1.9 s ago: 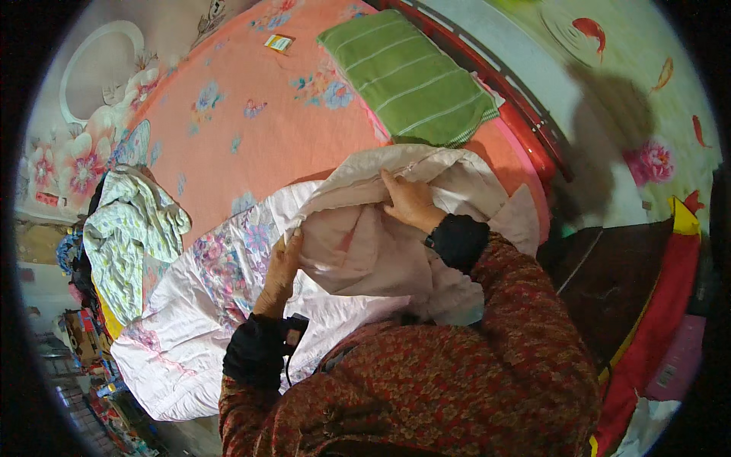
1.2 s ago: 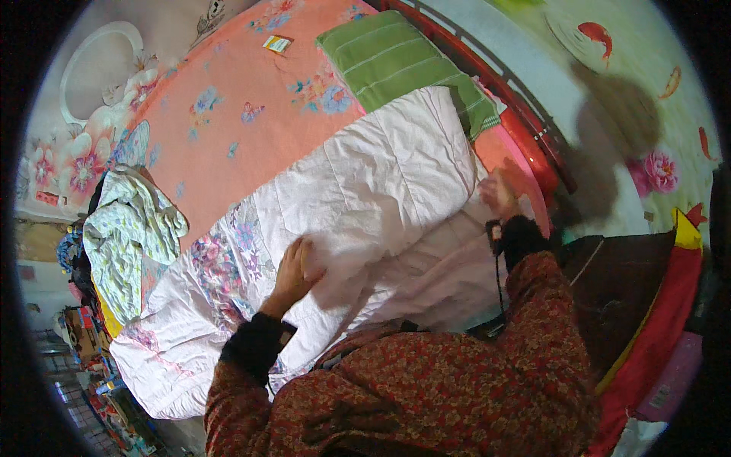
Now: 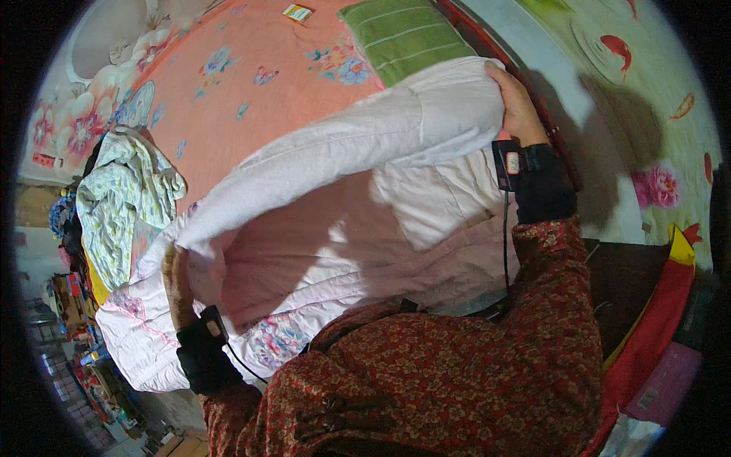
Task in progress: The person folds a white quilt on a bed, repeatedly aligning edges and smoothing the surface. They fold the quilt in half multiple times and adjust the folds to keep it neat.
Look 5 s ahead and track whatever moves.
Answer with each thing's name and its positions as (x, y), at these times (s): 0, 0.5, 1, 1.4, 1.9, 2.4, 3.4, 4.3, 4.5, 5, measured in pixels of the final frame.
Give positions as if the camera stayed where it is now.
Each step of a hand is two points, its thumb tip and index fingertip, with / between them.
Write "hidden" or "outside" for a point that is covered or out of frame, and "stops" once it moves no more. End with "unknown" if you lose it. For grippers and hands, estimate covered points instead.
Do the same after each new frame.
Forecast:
white quilt with floral band: (286, 228) (277, 229) (276, 239) (279, 241) (275, 257) (262, 273) (230, 300) (255, 265) (246, 258) (239, 252)
left hand: (180, 257)/(186, 247) (305, 296)/(288, 273) (254, 262)/(248, 261) (278, 289)/(267, 284) (300, 311)/(281, 289) (252, 320)/(233, 326) (147, 298)/(146, 296) (218, 310)/(209, 318) (241, 277)/(227, 280) (258, 275)/(241, 279)
right hand: (486, 70)/(474, 70) (472, 180)/(470, 175) (509, 114)/(507, 113) (480, 186)/(488, 179) (510, 188)/(520, 177) (429, 249)/(430, 225) (451, 176)/(447, 165) (428, 233)/(431, 224) (415, 189)/(417, 179) (321, 125)/(312, 108)

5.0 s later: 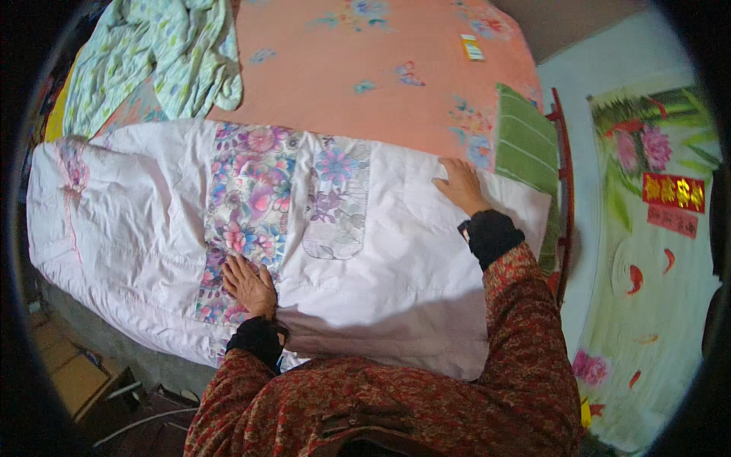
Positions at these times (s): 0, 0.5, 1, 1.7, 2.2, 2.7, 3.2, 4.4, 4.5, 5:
white quilt with floral band: (263, 234) (219, 231) (234, 229) (289, 230) (303, 229) (283, 236) (240, 241) (311, 273) (310, 272) (321, 269)
left hand: (261, 267)/(236, 256) (268, 267)/(242, 256) (279, 254)/(253, 239) (259, 254)/(236, 238) (259, 253)/(234, 237) (261, 256)/(238, 238) (275, 252)/(248, 237) (271, 296)/(255, 270) (269, 303)/(255, 277) (286, 321)/(279, 290)
right hand: (437, 183)/(441, 161) (407, 168)/(407, 146) (449, 188)/(451, 172) (482, 203)/(480, 196) (521, 211)/(537, 207) (526, 244)/(536, 245) (427, 282)/(443, 259) (396, 321)/(408, 302) (416, 326)/(426, 309) (480, 327)/(472, 330)

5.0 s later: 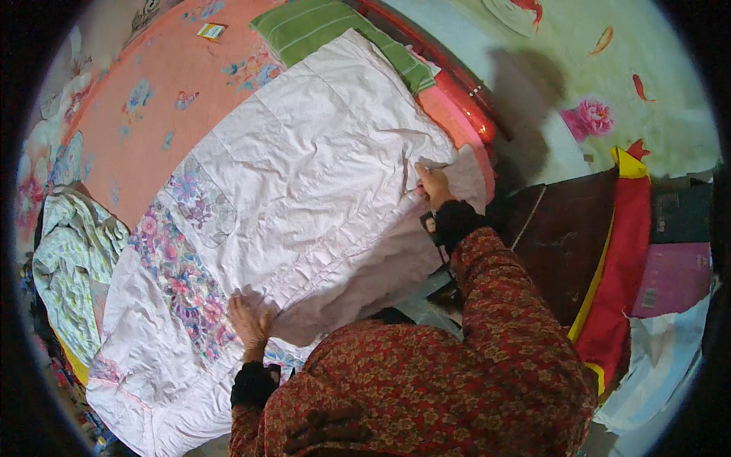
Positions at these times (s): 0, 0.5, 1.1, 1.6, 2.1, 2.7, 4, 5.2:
white quilt with floral band: (234, 251) (232, 251) (237, 255) (241, 248) (238, 253) (220, 309) (223, 273) (231, 262)
left hand: (265, 310)/(239, 293) (271, 309)/(260, 295) (214, 285)/(213, 284) (269, 304)/(257, 290) (241, 313)/(237, 315) (234, 349)/(222, 341) (202, 317)/(200, 321) (218, 345)/(214, 344)
right hand: (417, 166)/(418, 176) (402, 167)/(411, 151) (376, 111)/(379, 105) (436, 185)/(434, 180) (408, 169)/(409, 158) (422, 182)/(420, 161) (357, 172)/(360, 177) (434, 52)/(432, 48)

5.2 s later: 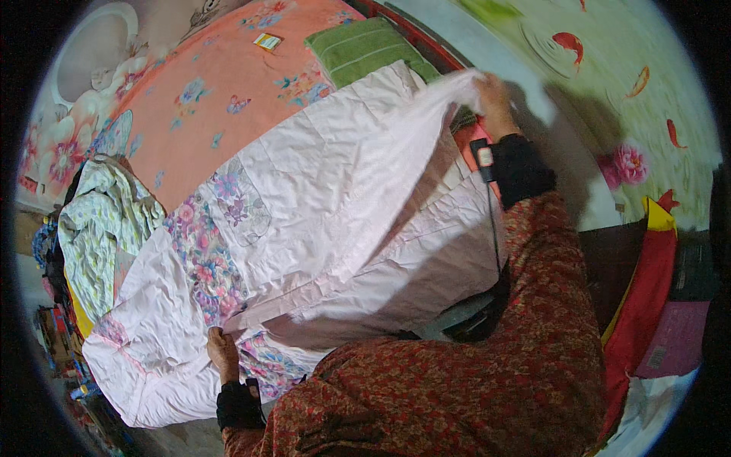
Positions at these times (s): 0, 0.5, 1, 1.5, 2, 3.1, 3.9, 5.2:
white quilt with floral band: (257, 263) (254, 272) (238, 308) (216, 313) (211, 316) (188, 324) (157, 356) (142, 376)
left hand: (229, 335)/(225, 334) (267, 343)/(262, 335) (280, 338)/(272, 328) (272, 427)/(272, 426) outside (243, 455)/(246, 456) (188, 451)/(191, 450) (105, 413)/(104, 407)
right hand: (475, 90)/(474, 85) (497, 171)/(506, 161) (381, 211)/(377, 190) (303, 326)/(288, 295) (312, 314)/(295, 280) (260, 329)/(264, 318) (206, 396)/(193, 375) (194, 392)/(192, 380)

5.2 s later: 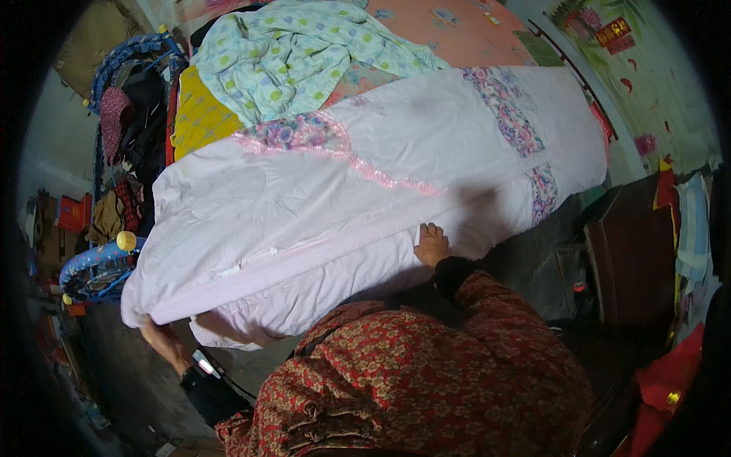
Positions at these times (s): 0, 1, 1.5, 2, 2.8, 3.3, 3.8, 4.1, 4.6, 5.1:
white quilt with floral band: (400, 189) (352, 188) (368, 189) (360, 180) (295, 184) (318, 145) (323, 171) (356, 168) (383, 187) (370, 200)
left hand: (149, 314)/(148, 302) (197, 336)/(195, 335) (210, 292)/(191, 279) (192, 265)/(173, 261) (199, 271)/(175, 268) (193, 271)/(173, 270) (191, 273)/(172, 272) (186, 269)/(167, 269) (186, 263)/(167, 262) (193, 268)/(171, 261)
right hand: (418, 247)/(425, 227) (419, 242)/(431, 226) (417, 248)/(425, 236) (385, 214)/(393, 200) (203, 165)/(202, 147) (165, 171)/(163, 168) (279, 191)/(277, 165) (316, 189)/(320, 167) (410, 250)/(421, 233) (353, 289)/(357, 262)

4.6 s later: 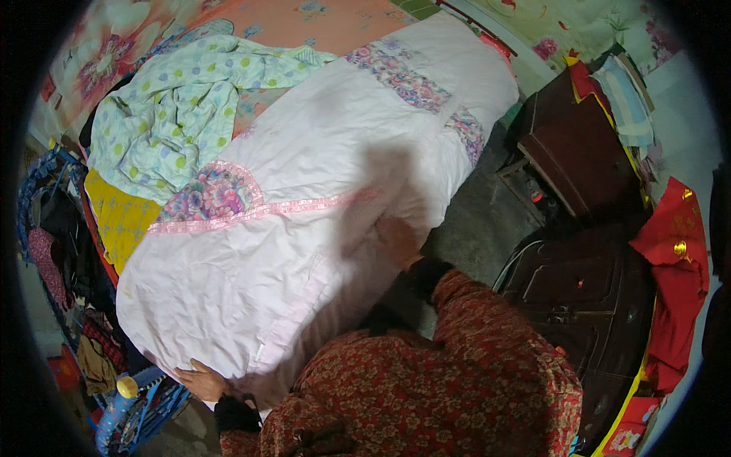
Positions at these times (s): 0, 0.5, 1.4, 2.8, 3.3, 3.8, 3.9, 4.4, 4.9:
white quilt with floral band: (326, 200) (319, 218) (281, 258) (284, 268) (273, 300) (282, 297) (279, 299) (279, 289) (323, 241)
left hand: (190, 360)/(173, 368) (198, 360)/(176, 365) (248, 413)/(256, 396) (312, 417)/(318, 408) (258, 389)/(263, 380) (240, 365)/(248, 349) (242, 364)/(249, 348) (251, 371)/(249, 353) (295, 370)/(279, 350)
right hand: (376, 243)/(378, 224) (344, 303)/(334, 277) (356, 288)/(347, 263) (354, 286)/(349, 267) (314, 319)/(303, 301) (313, 375)/(276, 358) (310, 380)/(273, 364) (287, 365)/(264, 344) (281, 367)/(268, 355)

